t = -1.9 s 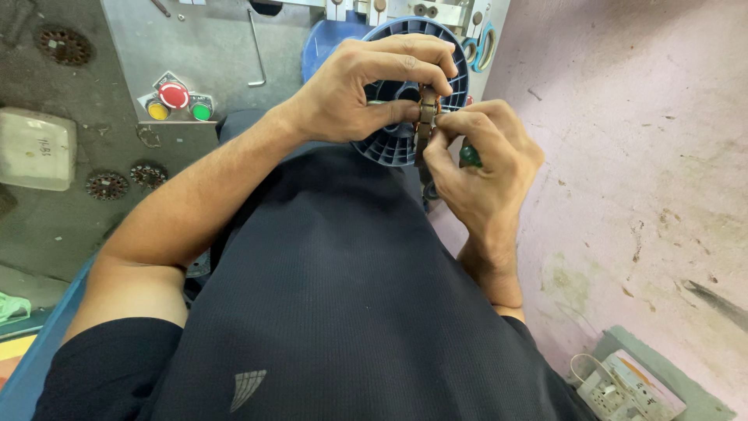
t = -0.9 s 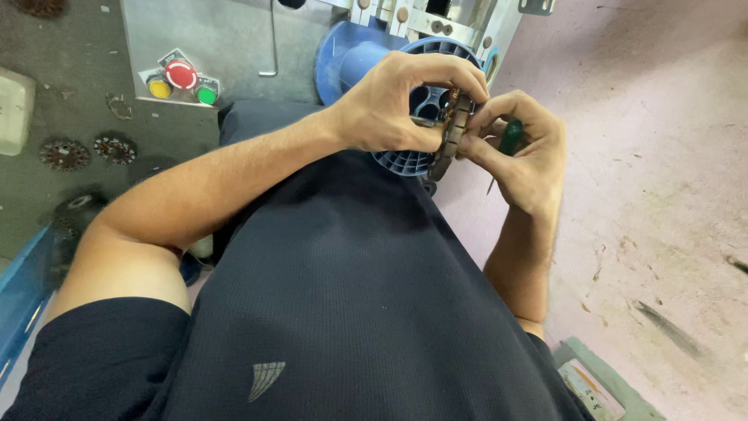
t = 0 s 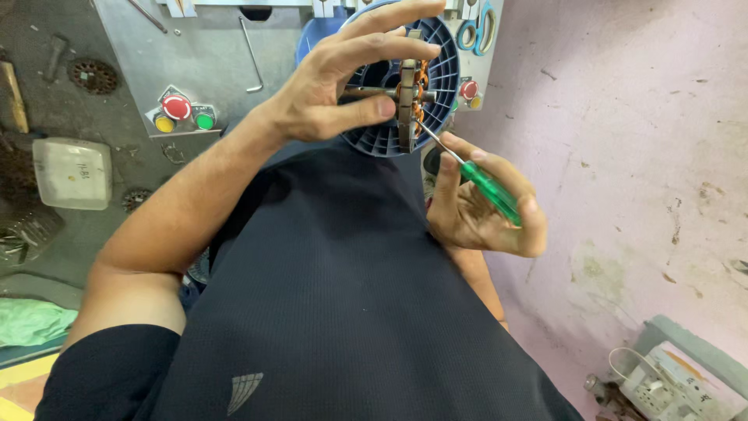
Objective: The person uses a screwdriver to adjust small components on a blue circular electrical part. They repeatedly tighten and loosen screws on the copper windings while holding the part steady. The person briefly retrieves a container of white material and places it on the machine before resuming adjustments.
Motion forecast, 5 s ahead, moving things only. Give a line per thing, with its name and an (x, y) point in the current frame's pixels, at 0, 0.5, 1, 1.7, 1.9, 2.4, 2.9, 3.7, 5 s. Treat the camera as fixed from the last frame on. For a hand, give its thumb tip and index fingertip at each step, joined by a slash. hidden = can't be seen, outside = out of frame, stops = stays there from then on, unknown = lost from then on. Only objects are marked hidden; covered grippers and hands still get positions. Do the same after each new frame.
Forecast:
copper-wound stator with shaft: (410, 94) (414, 101) (417, 105) (412, 108) (411, 106) (422, 107) (447, 100) (458, 95) (392, 108)
green-handled screwdriver: (472, 173) (473, 149) (465, 169) (506, 99) (491, 70) (536, 105) (443, 82) (524, 216) (452, 166)
small white insulation strip: hidden hidden hidden hidden hidden hidden hidden (483, 161) (409, 118)
left hand: (401, 122)/(430, 57) (402, 120)/(423, 88) (408, 123)/(434, 90) (405, 110)/(427, 85) (404, 110)/(426, 79) (397, 100)/(425, 46) (408, 71)/(431, 34) (475, 165)/(485, 149) (387, 122)/(403, 80)
right hand: (453, 151)/(524, 188) (446, 130)/(495, 162) (443, 138)/(486, 184) (471, 88)/(554, 74) (459, 81)/(548, 17) (552, 67)/(566, 43) (436, 86)/(440, 82) (486, 158)/(504, 165) (408, 125)/(419, 119)

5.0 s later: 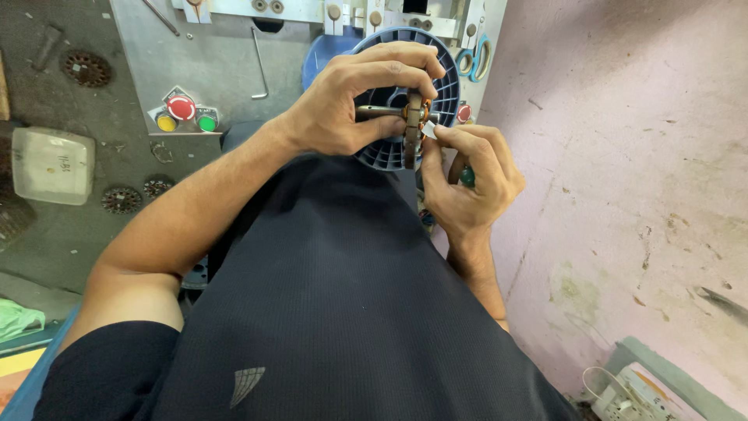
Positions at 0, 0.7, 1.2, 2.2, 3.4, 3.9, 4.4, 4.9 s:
copper-wound stator with shaft: (415, 119) (417, 123) (418, 129) (411, 129) (417, 129) (419, 129) (407, 112) (436, 85)
green-handled screwdriver: (467, 177) (481, 142) (482, 113) (488, 180) (500, 145) (468, 155) (442, 143) (455, 115)
left hand: (407, 132)/(430, 94) (409, 128)/(434, 92) (409, 140)/(430, 99) (412, 184)/(440, 83) (411, 132)/(440, 104) (411, 136)/(439, 101) (407, 169)/(452, 69) (445, 140)/(501, 33)
right hand: (428, 136)/(441, 131) (433, 138)/(436, 120) (428, 131)/(437, 114) (462, 161)/(554, 186) (467, 135)/(557, 130) (446, 141)/(493, 124) (433, 137)/(438, 131) (454, 103)/(461, 100)

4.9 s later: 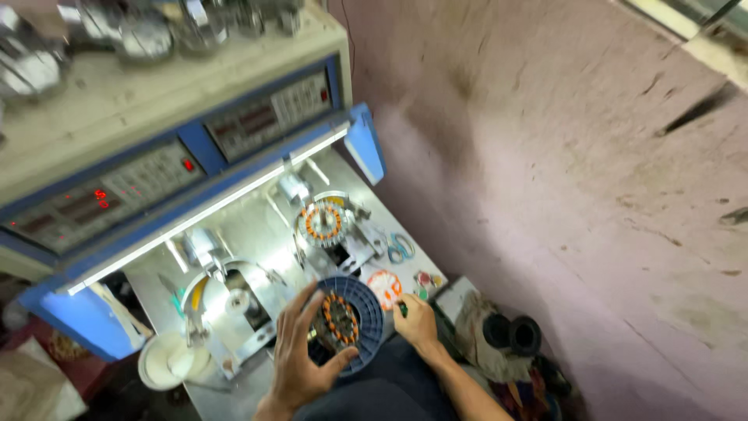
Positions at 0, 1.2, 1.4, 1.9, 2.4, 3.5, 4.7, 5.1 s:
copper-wound stator with shaft: (337, 322) (330, 319) (330, 319) (334, 344) (332, 337) (328, 341) (323, 340) (331, 343)
green-handled screwdriver: (402, 309) (360, 352) (362, 349) (360, 354) (357, 352) (351, 315) (354, 362) (353, 359)
left hand: (354, 348)/(317, 292) (320, 363)/(323, 361) (318, 358)/(317, 356) (322, 357)/(318, 327) (321, 352)/(315, 326) (317, 359)/(310, 324) (319, 353)/(316, 316) (329, 357)/(327, 327)
right hand: (394, 304)/(396, 298) (342, 355)/(328, 351) (336, 347)/(328, 341) (332, 347)/(330, 337) (332, 344)/(328, 338) (335, 342)/(330, 332) (349, 355)/(361, 359) (342, 355)/(362, 363)

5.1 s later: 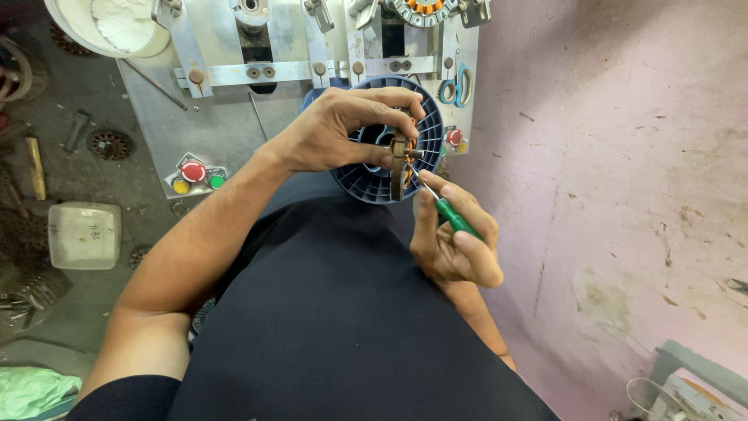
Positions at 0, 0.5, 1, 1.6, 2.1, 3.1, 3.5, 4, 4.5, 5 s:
copper-wound stator with shaft: (401, 154) (402, 149) (406, 156) (398, 153) (396, 139) (399, 141) (399, 111) (399, 111) (392, 131) (398, 133)
green-handled screwdriver: (445, 208) (472, 160) (450, 136) (435, 158) (447, 112) (493, 136) (494, 212) (429, 190) (430, 180) (421, 180)
small white insulation strip: hidden hidden hidden hidden hidden (471, 125) (449, 182) (394, 165) (397, 147) (392, 146)
left hand: (394, 170)/(416, 137) (391, 150)/(419, 112) (390, 156)/(412, 126) (389, 153)/(412, 121) (399, 206)/(437, 88) (423, 198)/(446, 112) (442, 186)/(450, 175) (385, 171)/(390, 173) (369, 151)/(392, 111) (377, 152)/(391, 122)
right hand: (424, 187)/(466, 227) (443, 150)/(531, 142) (432, 139)/(495, 86) (424, 151)/(449, 129) (445, 113)/(446, 102) (483, 125)/(483, 118) (451, 176)/(460, 167) (403, 162)/(402, 161) (399, 156)/(408, 145) (397, 147)/(399, 145)

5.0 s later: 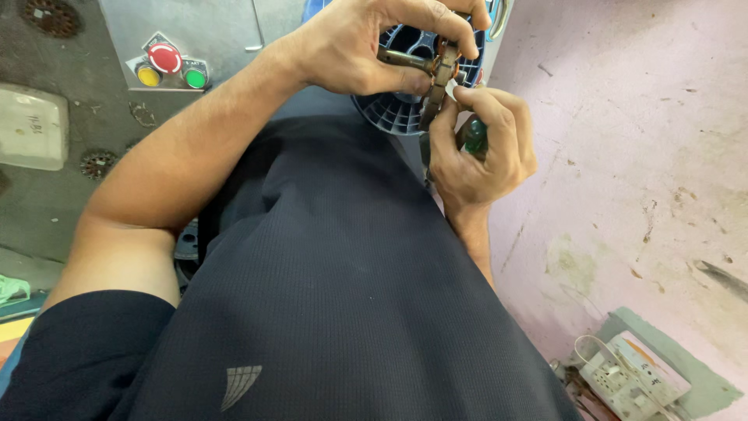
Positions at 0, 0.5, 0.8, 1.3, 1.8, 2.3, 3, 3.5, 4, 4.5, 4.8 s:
green-handled screwdriver: (475, 137) (494, 112) (497, 89) (480, 102) (540, 124) (453, 167) (451, 153) (525, 133) (520, 95) (560, 64) (511, 116)
left hand: (425, 93)/(462, 58) (428, 93)/(461, 59) (417, 97)/(458, 51) (411, 96)/(457, 42) (424, 138)/(466, 37) (430, 93)/(461, 55) (429, 94)/(456, 66) (436, 92)/(462, 59) (442, 84)/(479, 49) (443, 84)/(468, 60) (447, 83)/(476, 53)
right hand: (452, 92)/(463, 89) (444, 99)/(457, 89) (442, 91)/(458, 78) (444, 84)/(474, 52) (524, 115)/(607, 117) (430, 141)/(446, 218) (439, 124)/(429, 183) (501, 112)/(583, 159) (495, 79)/(583, 99) (514, 56)/(649, 34) (490, 94)/(558, 110)

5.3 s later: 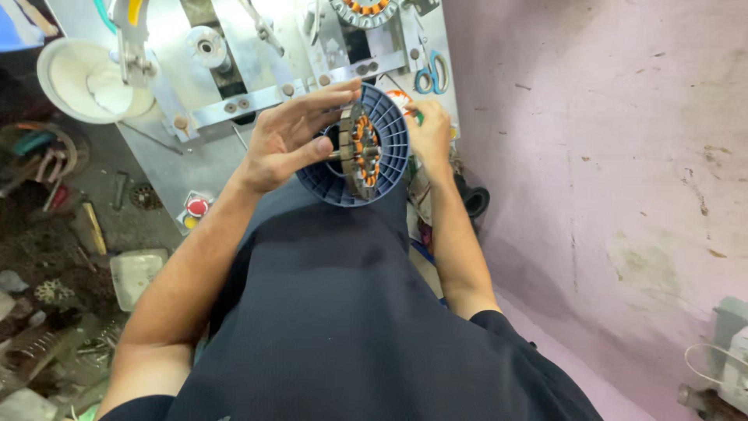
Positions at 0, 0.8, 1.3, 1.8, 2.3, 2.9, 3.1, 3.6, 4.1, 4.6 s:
copper-wound stator with shaft: (359, 152) (357, 149) (357, 149) (357, 149) (329, 155) (343, 156) (343, 159) (345, 159) (353, 159) (347, 155)
green-handled screwdriver: (414, 110) (436, 102) (428, 180) (355, 237) (350, 202) (338, 194) (335, 192) (340, 162) (349, 155) (404, 146)
small white insulation strip: hidden hidden (372, 161) (319, 227) (314, 174) (305, 167) (302, 167) (301, 167) hidden hidden
left hand: (333, 145)/(348, 97) (344, 138)/(342, 113) (368, 170)/(366, 157) (311, 229)/(311, 226) (270, 177)/(266, 134) (298, 177)/(296, 138) (292, 173)/(289, 136) (287, 171)/(287, 136) (288, 174)/(287, 138) (313, 220)/(296, 126)
right hand: (408, 114)/(408, 103) (430, 102)/(434, 97) (382, 163)/(386, 157) (323, 223)/(328, 220) (321, 182)/(325, 174) (314, 172)/(308, 163) (314, 170)/(304, 164) (308, 168)/(302, 154) (318, 166)/(319, 154) (414, 135)/(433, 118)

